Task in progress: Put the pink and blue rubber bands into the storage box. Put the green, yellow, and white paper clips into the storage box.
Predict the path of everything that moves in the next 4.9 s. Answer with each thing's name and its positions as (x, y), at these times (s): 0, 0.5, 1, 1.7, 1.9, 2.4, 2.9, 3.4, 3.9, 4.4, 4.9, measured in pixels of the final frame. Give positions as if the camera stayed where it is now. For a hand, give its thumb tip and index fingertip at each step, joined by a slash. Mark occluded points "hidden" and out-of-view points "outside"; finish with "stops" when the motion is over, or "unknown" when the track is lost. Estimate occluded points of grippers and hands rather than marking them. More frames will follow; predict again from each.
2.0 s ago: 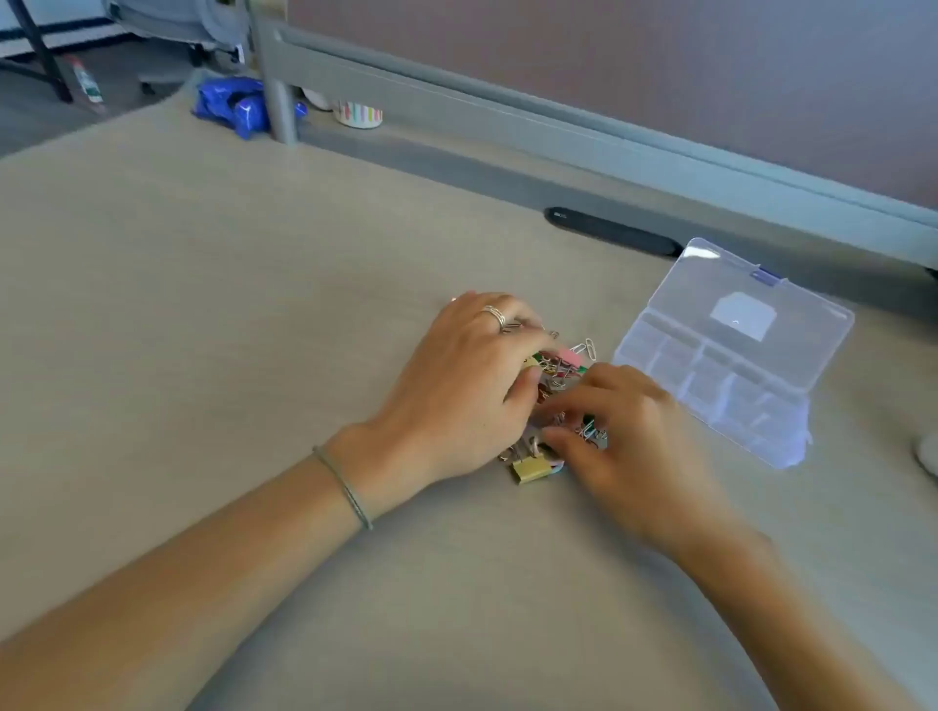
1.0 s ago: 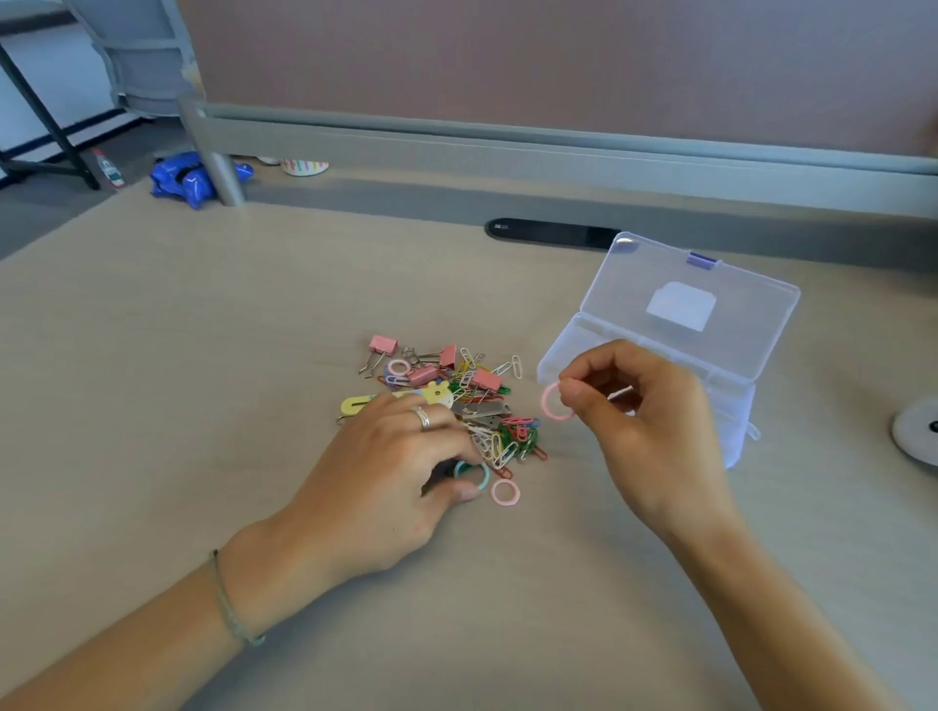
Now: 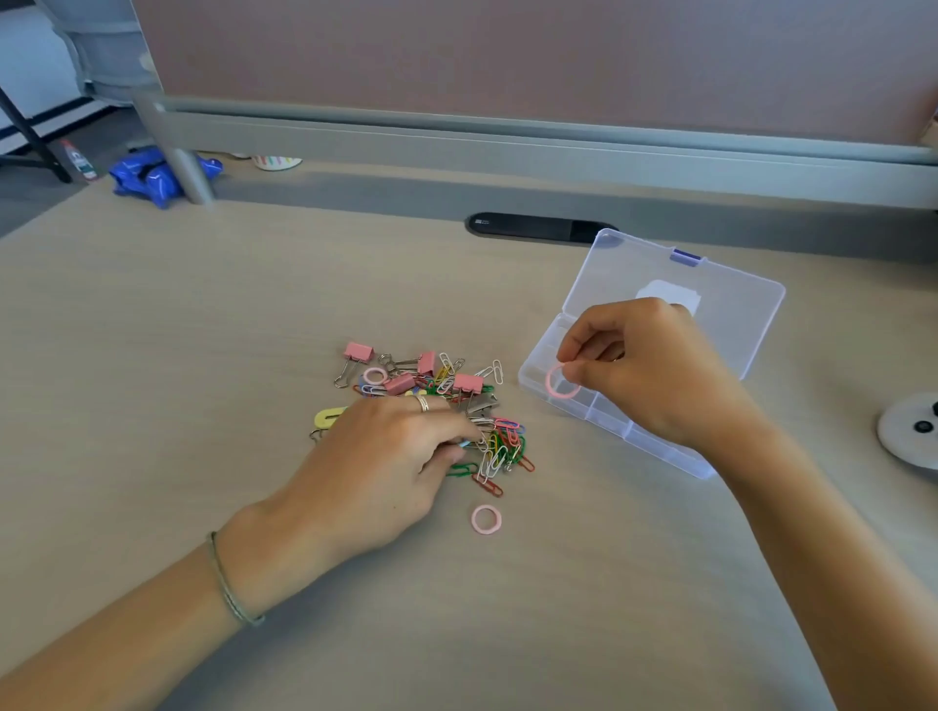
pink rubber band: (563, 381) (582, 377) (579, 390) (574, 396) (574, 396) hidden hidden hidden hidden hidden hidden
light blue rubber band: (463, 443) (553, 348) (561, 364) (575, 394) stops
bunch of mostly green paper clips: (504, 446) (504, 446) (504, 446) (504, 446) (504, 446) (504, 446) (492, 442) (516, 446) (543, 401) (599, 339) (620, 347)
bunch of yellow and white paper clips: hidden (469, 435) (469, 435) (469, 435) (469, 435) (469, 435) (456, 442) (454, 444) (475, 417) (537, 329) (574, 336)
silver metal hair clip: hidden hidden hidden hidden hidden hidden hidden hidden (491, 415) (520, 393) (544, 375)
left hand: (454, 451)/(475, 442) (555, 328)/(563, 333) (564, 349)/(571, 348) (575, 372)/(579, 365) (561, 350)/(562, 350) (468, 440)/(456, 410) (483, 463)/(477, 407) (470, 441)/(469, 425) (462, 428)/(462, 417) (533, 345)/(531, 331) (566, 341)/(574, 332)
right hand: (577, 369)/(566, 365) (589, 371)/(584, 373) (580, 373)/(581, 366) (606, 351)/(588, 351) (598, 346)/(581, 349) (496, 465)/(491, 399) (467, 457)/(472, 438) (509, 436)/(507, 436) (532, 395)/(526, 393) (590, 329)/(585, 321) (616, 337)/(611, 337)

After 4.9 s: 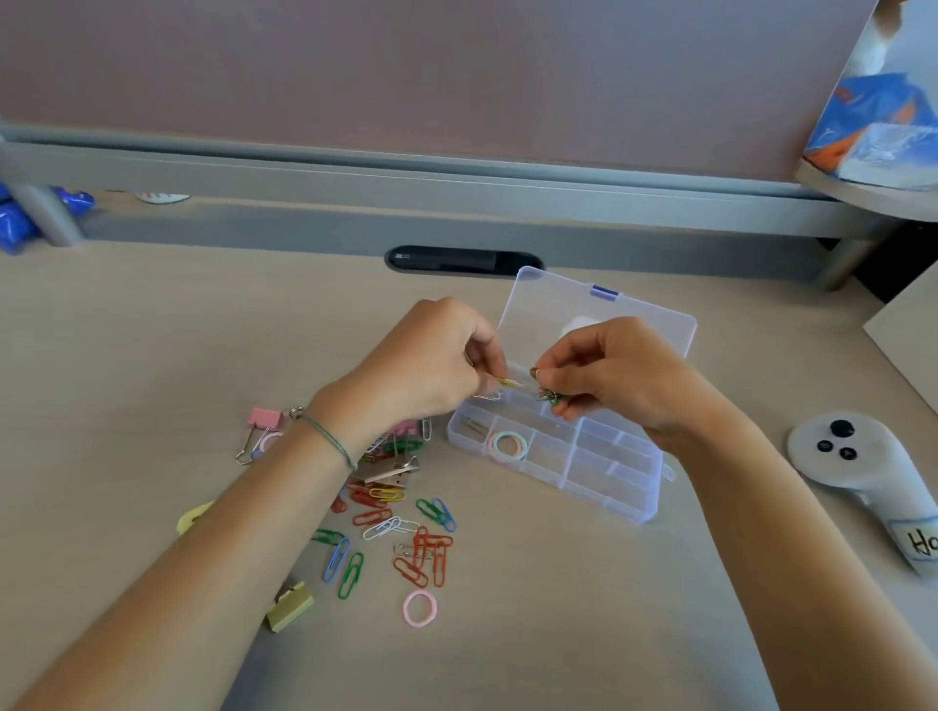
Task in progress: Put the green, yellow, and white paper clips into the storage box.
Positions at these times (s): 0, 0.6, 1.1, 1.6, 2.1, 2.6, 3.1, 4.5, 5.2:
bunch of mostly green paper clips: (548, 391) (530, 411) hidden hidden hidden (523, 425) stops
bunch of yellow and white paper clips: (500, 388) (504, 406) (477, 411) stops
silver metal hair clip: (478, 428) (478, 428) (478, 428) (491, 415) (504, 401) (518, 387) hidden hidden (484, 383)
silver metal hair clip: (390, 472) (390, 472) (390, 472) (390, 472) (390, 472) (390, 472) (390, 472) (487, 361) (490, 377)
left hand: (494, 387)/(501, 379) (491, 386)/(514, 387) (457, 378)/(485, 355) (453, 394)/(473, 354) (454, 393)/(476, 363) (452, 391)/(473, 354) (433, 385)/(449, 350) (426, 381)/(446, 382) (455, 400)/(451, 405)
right hand: (543, 382)/(539, 382) (534, 390)/(519, 386) (485, 405)/(476, 412) (471, 436)/(470, 431) (472, 435)/(476, 436) (518, 402)/(533, 401) (478, 404)/(475, 413) (504, 363)/(489, 348) (517, 379)/(501, 375)

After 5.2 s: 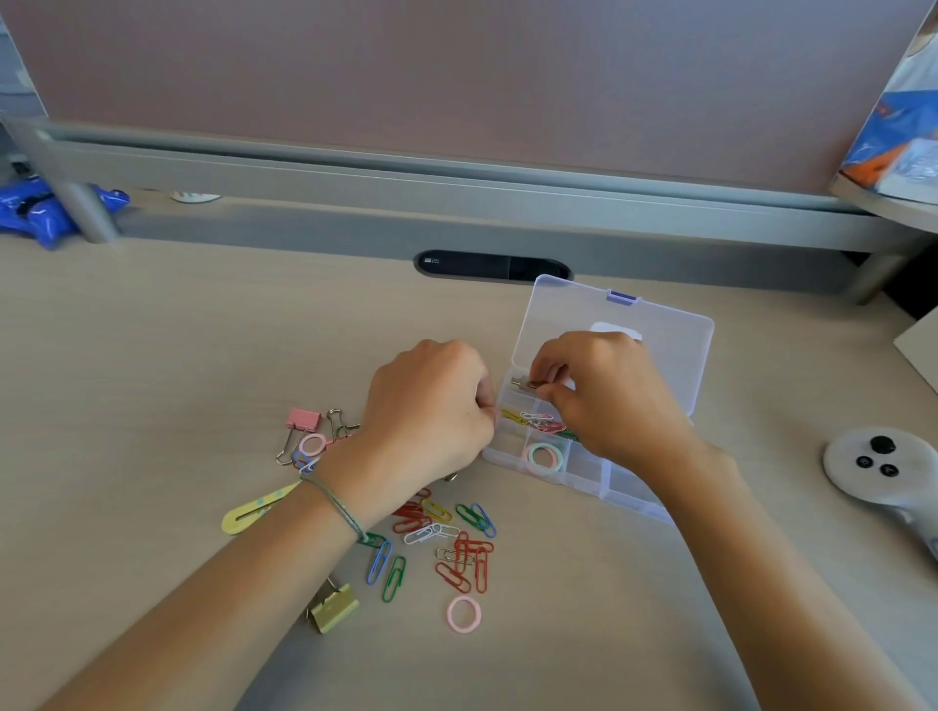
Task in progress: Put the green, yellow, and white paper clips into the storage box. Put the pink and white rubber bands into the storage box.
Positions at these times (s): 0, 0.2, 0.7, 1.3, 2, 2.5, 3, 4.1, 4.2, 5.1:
silver metal hair clip: (529, 384) (531, 403) stops
pink rubber band: (463, 614) (463, 614) (463, 614) (463, 614) (463, 614) (457, 612) hidden hidden hidden (438, 474)
pink rubber band: (312, 444) (312, 444) hidden hidden hidden (310, 494) (299, 496) (320, 477) (323, 484) (366, 505)
white rubber band: hidden hidden (331, 510) (331, 510) (331, 510) (331, 510) (331, 510) (353, 523) (371, 523) (371, 523)
left hand: (492, 406)/(487, 411) (492, 407)/(488, 412) (392, 364)/(395, 369) (304, 439)/(330, 428) (299, 420)/(293, 437) (312, 479)/(305, 499) (304, 472)/(297, 491) (323, 476)/(325, 474) (327, 481)/(333, 479) (385, 505)/(384, 505)
right hand: (552, 386)/(536, 382) (561, 385)/(532, 385) (494, 387)/(468, 397) (379, 452)/(351, 461) (454, 605)/(443, 594) (451, 624)/(452, 621) (387, 509)/(325, 507) (384, 515)/(387, 524) (403, 512)/(395, 523) (417, 491)/(417, 492)

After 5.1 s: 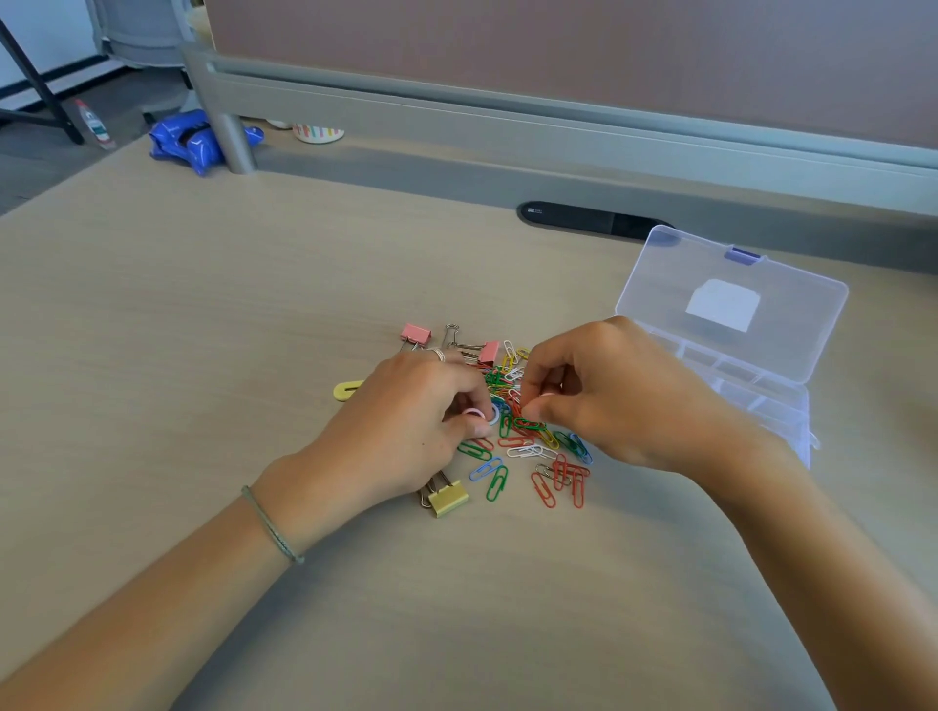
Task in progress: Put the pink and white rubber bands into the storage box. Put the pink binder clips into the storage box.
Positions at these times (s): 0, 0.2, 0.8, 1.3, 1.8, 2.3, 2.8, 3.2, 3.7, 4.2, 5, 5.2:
pink rubber band: (473, 418) (473, 421) (474, 415) (471, 411) (572, 362) (619, 380) (597, 369) (605, 380) stops
white rubber band: (491, 415) (491, 415) (491, 415) (506, 433) (624, 341) (644, 357) (608, 380) stops
left hand: (491, 420)/(491, 419) (487, 420)/(485, 420) (490, 415)/(497, 415) (477, 417)/(483, 412) (575, 357)/(585, 355) (619, 369)/(626, 373) (578, 352)/(604, 356) (572, 361)/(600, 353) (548, 338)/(592, 328) (485, 423)/(507, 385) (493, 352)/(513, 315) (488, 355)/(522, 317)
right hand: (527, 408)/(528, 407) (525, 409)/(521, 411) (524, 402)/(515, 404) (499, 432)/(504, 423) (619, 343)/(623, 343) (644, 353)/(642, 349) (606, 367)/(597, 365) (623, 360)/(604, 364) (612, 359)/(580, 355) (547, 415)/(526, 407) (550, 359)/(549, 348) (554, 366)/(550, 360)

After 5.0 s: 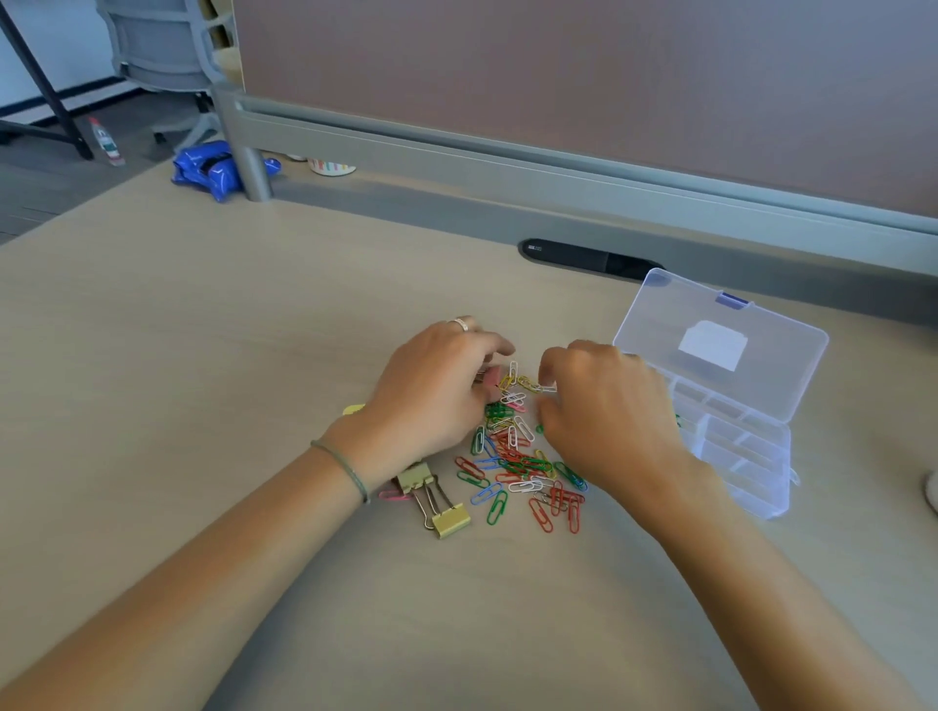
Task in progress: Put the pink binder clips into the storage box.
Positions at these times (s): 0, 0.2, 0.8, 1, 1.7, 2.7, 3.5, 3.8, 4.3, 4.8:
pink binder clip: hidden hidden (579, 381) (620, 376) (813, 394) (786, 447) (780, 469) stops
pink binder clip: (491, 377) (492, 375) (513, 347) (527, 346) (726, 396) hidden hidden hidden (728, 448) (728, 448)
pink binder clip: (450, 386) (450, 386) (450, 386) (450, 386) (450, 386) (450, 386) (450, 386) (450, 386) (450, 386) (467, 378)
left hand: (496, 381)/(515, 346) (490, 383)/(523, 348) (522, 340)/(530, 344) (534, 343)/(541, 347) (723, 400)/(751, 398) (726, 439)/(728, 443) (743, 444)/(732, 447) (749, 428)/(740, 428) (428, 366)/(444, 363) (383, 369)/(409, 346)
right hand: (549, 389)/(548, 379) (553, 396)/(549, 390) (601, 364)/(570, 362) (634, 369)/(606, 359) (819, 390)/(769, 361) (781, 437)/(744, 384) (785, 450)/(754, 401) (761, 414)/(731, 387) (547, 393)/(519, 386) (427, 370)/(447, 367)

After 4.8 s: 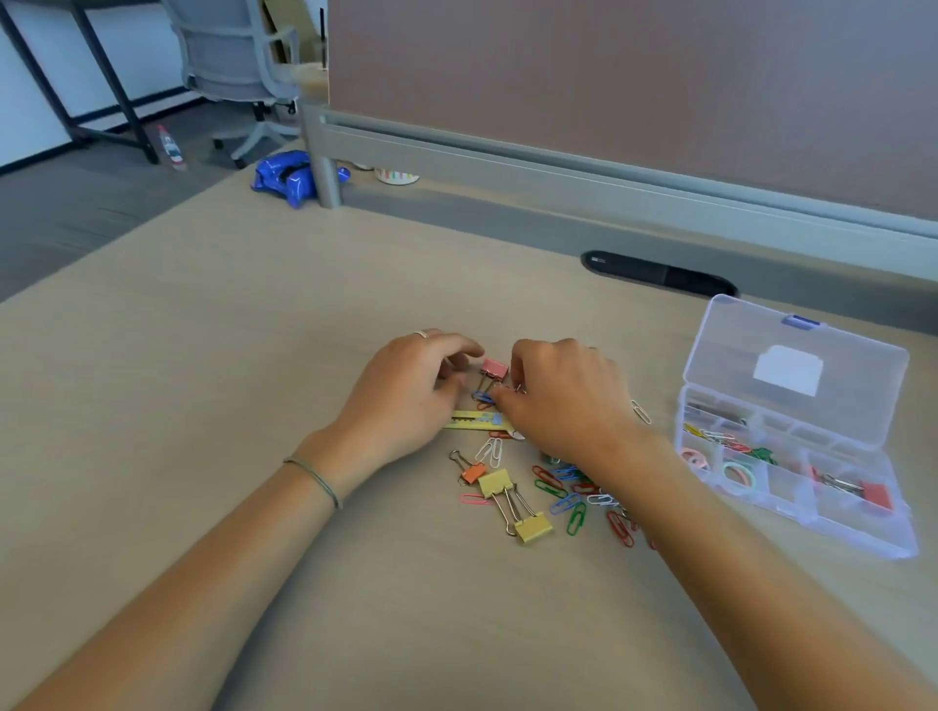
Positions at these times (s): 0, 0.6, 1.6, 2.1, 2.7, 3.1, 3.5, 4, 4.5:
pink binder clip: (494, 368) (491, 372) (805, 391) (847, 450) (845, 462) (843, 470) stops
pink binder clip: (542, 390) (567, 378) (908, 432) (932, 444) (913, 477) (923, 483) (899, 495) stops
left hand: (457, 375)/(483, 354) (501, 362)/(499, 347) (826, 375)/(809, 396) (862, 439)/(839, 448) (853, 451)/(833, 460) (866, 462)/(846, 468) (829, 461)/(851, 458) (813, 455)/(852, 457) (820, 417)/(837, 423)
right hand: (502, 378)/(520, 376) (569, 376)/(558, 353) (896, 426)/(869, 417) (912, 449)/(925, 445) (914, 475)/(918, 457) (925, 472)/(927, 465) (910, 482)/(904, 476) (885, 476)/(870, 472) (864, 428)/(834, 412)

